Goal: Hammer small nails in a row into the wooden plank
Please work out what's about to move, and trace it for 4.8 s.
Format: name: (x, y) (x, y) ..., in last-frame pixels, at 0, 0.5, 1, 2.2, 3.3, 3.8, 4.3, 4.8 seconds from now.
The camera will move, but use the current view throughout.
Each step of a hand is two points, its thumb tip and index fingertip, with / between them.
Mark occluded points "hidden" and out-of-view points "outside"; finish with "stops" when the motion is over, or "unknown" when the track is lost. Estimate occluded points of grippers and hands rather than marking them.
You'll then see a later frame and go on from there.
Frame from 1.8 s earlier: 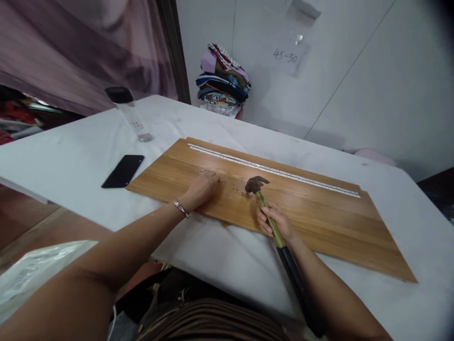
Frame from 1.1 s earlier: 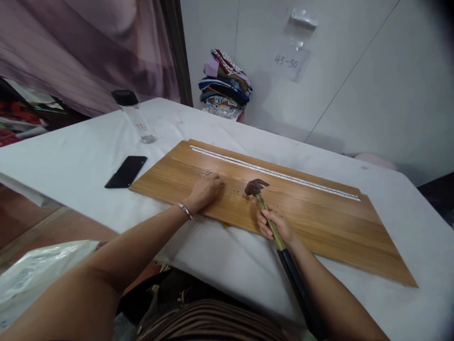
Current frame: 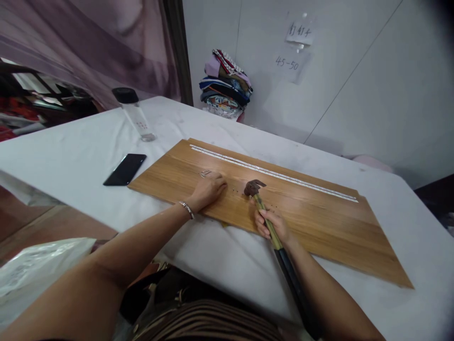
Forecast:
claw hammer with yellow and black handle: (277, 246) (279, 247) (277, 246) (279, 245) (275, 250) (275, 255) (274, 264) (275, 260)
left hand: (225, 184)/(225, 188) (225, 184)/(223, 188) (225, 183)/(223, 187) (226, 185)/(222, 192) (246, 229)/(242, 231) unknown
right hand: (259, 211)/(251, 204) (261, 211)/(252, 203) (260, 211)/(252, 203) (263, 213)/(253, 204) (257, 210)/(250, 204) (255, 213)/(250, 208) (256, 217)/(258, 222) (256, 213)/(256, 215)

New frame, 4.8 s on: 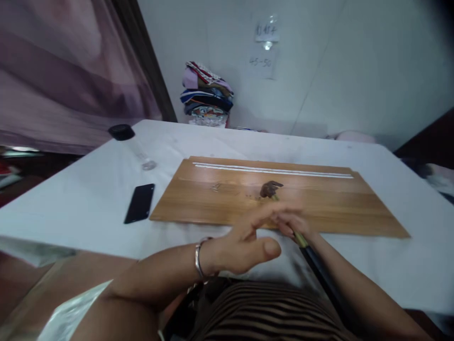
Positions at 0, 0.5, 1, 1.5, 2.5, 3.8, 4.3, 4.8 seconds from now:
claw hammer with yellow and black handle: (304, 246) (300, 237) (297, 236) stops
left hand: (283, 252)/(293, 229) (286, 259)/(277, 253) (277, 244)/(271, 246) (276, 243)/(272, 245) stops
right hand: (277, 211)/(275, 213) (276, 206)/(267, 201) stops

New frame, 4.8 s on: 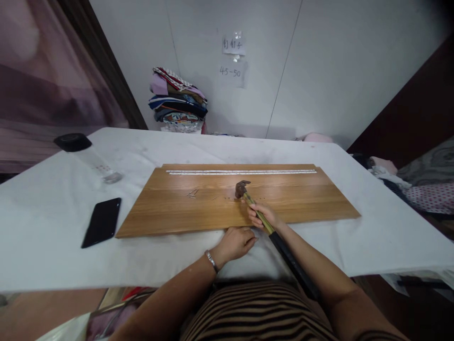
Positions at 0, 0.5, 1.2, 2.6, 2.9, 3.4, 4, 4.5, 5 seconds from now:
left hand: (255, 239)/(250, 243) (255, 239)/(251, 243) (255, 239)/(251, 243) (255, 239)/(250, 243) (255, 240)/(250, 243) (255, 239)/(250, 244) (255, 240)/(250, 244) (255, 239)/(252, 244) (236, 207)/(238, 207)

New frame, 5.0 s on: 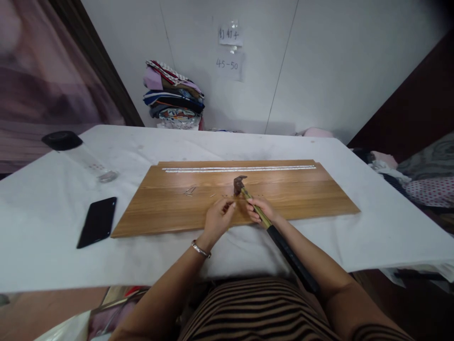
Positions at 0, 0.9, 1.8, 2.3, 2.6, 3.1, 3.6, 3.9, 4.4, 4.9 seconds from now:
claw hammer with yellow and black handle: (268, 225) (266, 228) (266, 222) (203, 228) (212, 233) (215, 234) (215, 232) stops
right hand: (245, 201)/(241, 198) (245, 208)/(240, 201) (259, 226)/(254, 201) (284, 193)/(284, 180) (284, 189)/(284, 184) (282, 189)/(284, 182) stops

